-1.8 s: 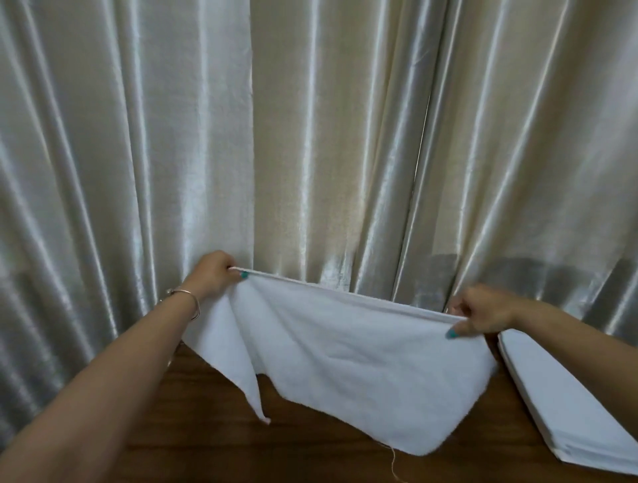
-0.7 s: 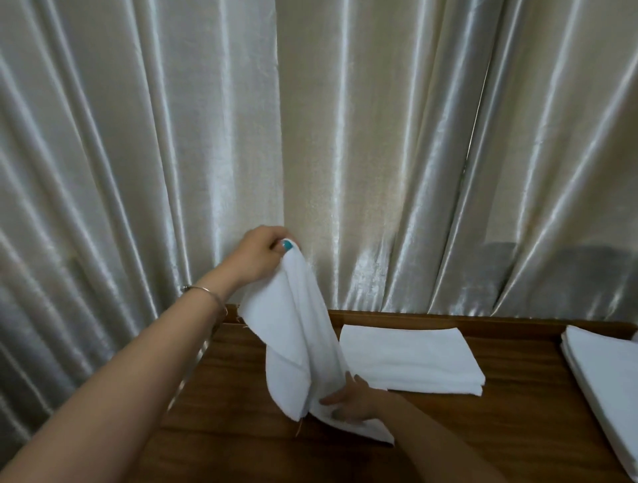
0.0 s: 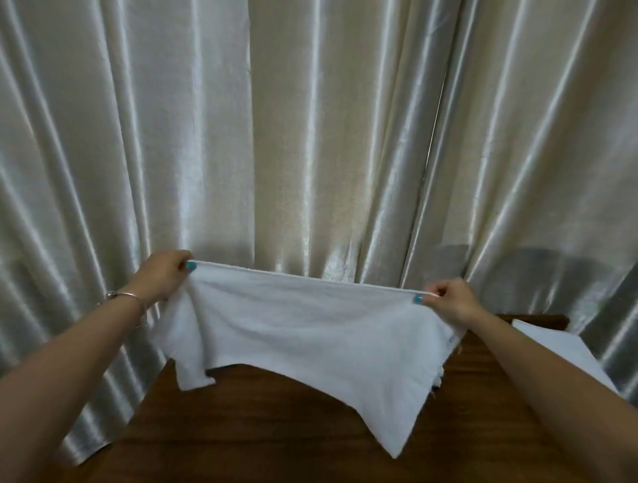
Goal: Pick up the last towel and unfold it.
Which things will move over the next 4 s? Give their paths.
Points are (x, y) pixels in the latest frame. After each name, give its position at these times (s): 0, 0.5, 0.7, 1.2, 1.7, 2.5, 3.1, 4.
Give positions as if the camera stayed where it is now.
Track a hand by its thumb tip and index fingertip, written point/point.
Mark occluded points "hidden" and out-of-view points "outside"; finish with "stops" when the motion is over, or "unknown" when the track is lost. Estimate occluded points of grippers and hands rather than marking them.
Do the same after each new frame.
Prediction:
white towel with frayed edge: (314, 334) (325, 345) (341, 345) (347, 372) (360, 414) (355, 400) (359, 396) (331, 368)
left hand: (188, 266)/(187, 269) (186, 298)/(180, 309) (196, 305)/(196, 315) (233, 316)/(199, 327) (336, 289)/(327, 299) (350, 283)/(364, 280) (353, 286)/(369, 279) (325, 242)/(326, 246)
right hand: (416, 301)/(425, 301) (471, 263)/(473, 261) (491, 254)/(494, 251) (506, 267)/(516, 270) (424, 298)/(429, 288) (359, 288)/(362, 290) (359, 278)/(364, 277) (344, 314)/(356, 307)

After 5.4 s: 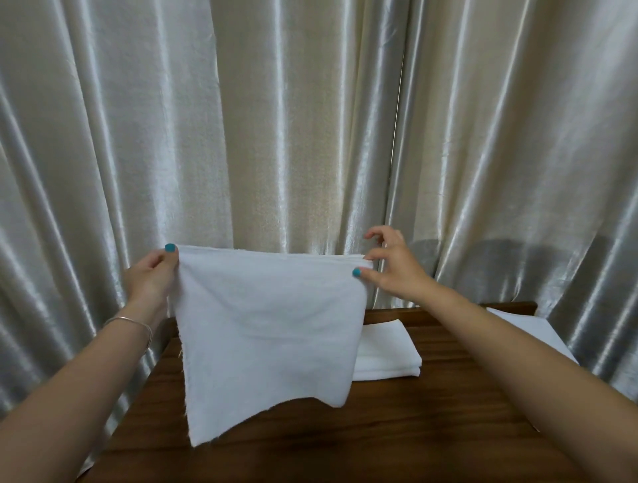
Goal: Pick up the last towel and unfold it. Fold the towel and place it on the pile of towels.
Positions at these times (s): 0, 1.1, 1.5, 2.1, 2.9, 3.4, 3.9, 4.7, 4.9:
white towel with frayed edge: (269, 329) (326, 356) (345, 335) (369, 316) (390, 470) outside (382, 478) outside outside
left hand: (174, 245)/(180, 253) (234, 274)/(244, 281) (254, 274)/(250, 292) (288, 258)/(295, 262) (299, 469)/(304, 470) outside (310, 427)/(314, 436) (345, 434)/(353, 418) (352, 440)/(368, 425)
right hand: (357, 273)/(363, 272) (420, 282)/(418, 274) (445, 282)/(441, 279) (453, 264)/(459, 259) outside/(507, 481) (476, 482)/(477, 481) (440, 471)/(454, 474) (448, 478)/(457, 465) (450, 480)/(459, 465)

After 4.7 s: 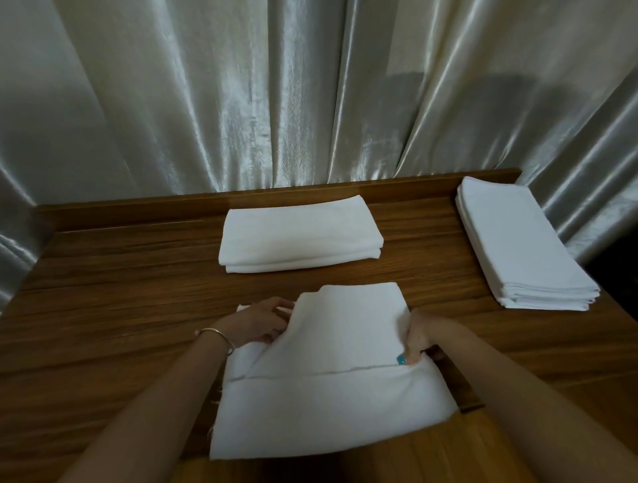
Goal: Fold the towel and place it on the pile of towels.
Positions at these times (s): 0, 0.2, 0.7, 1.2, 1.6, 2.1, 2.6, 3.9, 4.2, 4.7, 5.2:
white towel with frayed edge: (334, 373) (332, 375) (333, 375) (329, 374) (327, 372) (328, 372) (329, 370) (329, 356) (335, 353) (328, 353) (323, 327)
left hand: (286, 328)/(298, 310) (293, 335)/(315, 317) (291, 318)/(293, 307) (254, 324)/(249, 325) (246, 307)/(236, 286) (241, 312)/(235, 307) (249, 305)/(243, 310) (313, 319)/(310, 289) (303, 324)/(281, 283) (295, 401)/(291, 357) (256, 304)/(254, 300)
right hand: (402, 360)/(412, 344) (404, 362)/(414, 344) (400, 357)/(411, 344) (411, 360)/(412, 340) (404, 358)/(411, 344) (376, 297)/(367, 279) (385, 289)/(396, 292) (325, 320)/(320, 291) (373, 308)/(376, 280) (405, 370)/(408, 344) (407, 281)/(402, 280)

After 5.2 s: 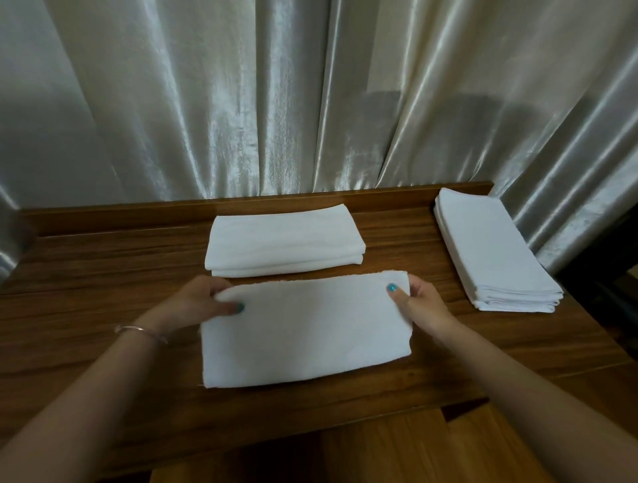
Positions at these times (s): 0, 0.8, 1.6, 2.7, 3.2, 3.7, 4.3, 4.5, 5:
white towel with frayed edge: (307, 329) (309, 325) (312, 326) (286, 236) (284, 238) (286, 240) (293, 240) (330, 228) (510, 188)
small stack of folded white towels: (285, 241) (285, 241) (285, 241) (285, 241) (284, 248) (284, 254) (293, 251) (329, 242) (488, 202)
left hand: (242, 306)/(240, 303) (295, 317)/(288, 290) (254, 321)/(239, 328) (222, 226)/(218, 223) (264, 227)/(243, 212) (251, 235)/(206, 229) (248, 225)/(246, 232) (272, 208)/(273, 212) (491, 119)/(484, 125)
right hand: (388, 285)/(383, 284) (298, 319)/(292, 294) (375, 298)/(393, 305) (346, 218)/(353, 219) (331, 227)/(332, 210) (331, 231)/(355, 217) (349, 222)/(348, 232) (398, 214)/(390, 224) (584, 222)/(569, 232)

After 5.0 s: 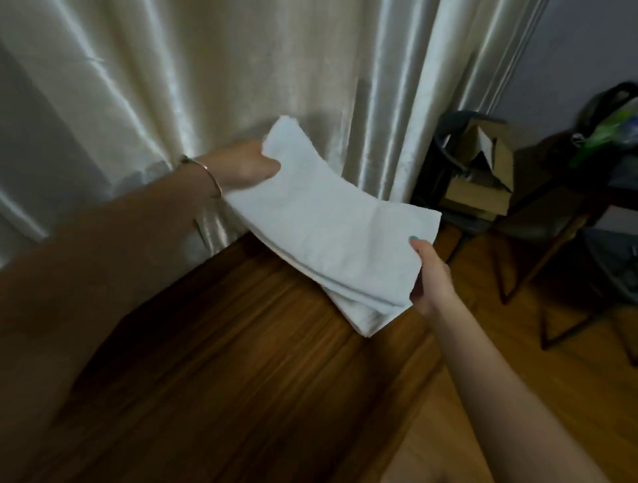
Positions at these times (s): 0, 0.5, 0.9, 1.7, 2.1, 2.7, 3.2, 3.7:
white towel with frayed edge: (334, 229) (347, 254) (350, 259) (344, 257) (346, 254) (353, 244) (362, 242) (358, 245)
left hand: (278, 165)/(277, 166) (311, 198)/(308, 181) (301, 207)/(304, 193) (357, 232)/(335, 209) (350, 242)/(292, 233) (352, 239)/(297, 238) (353, 214)/(293, 209) (352, 214)/(309, 206)
right hand: (406, 242)/(399, 246) (399, 280)/(395, 292) (397, 283)/(398, 288) (359, 267)/(377, 246) (362, 267)/(371, 224) (383, 259)/(372, 218) (374, 246)/(365, 204) (368, 237)/(365, 201)

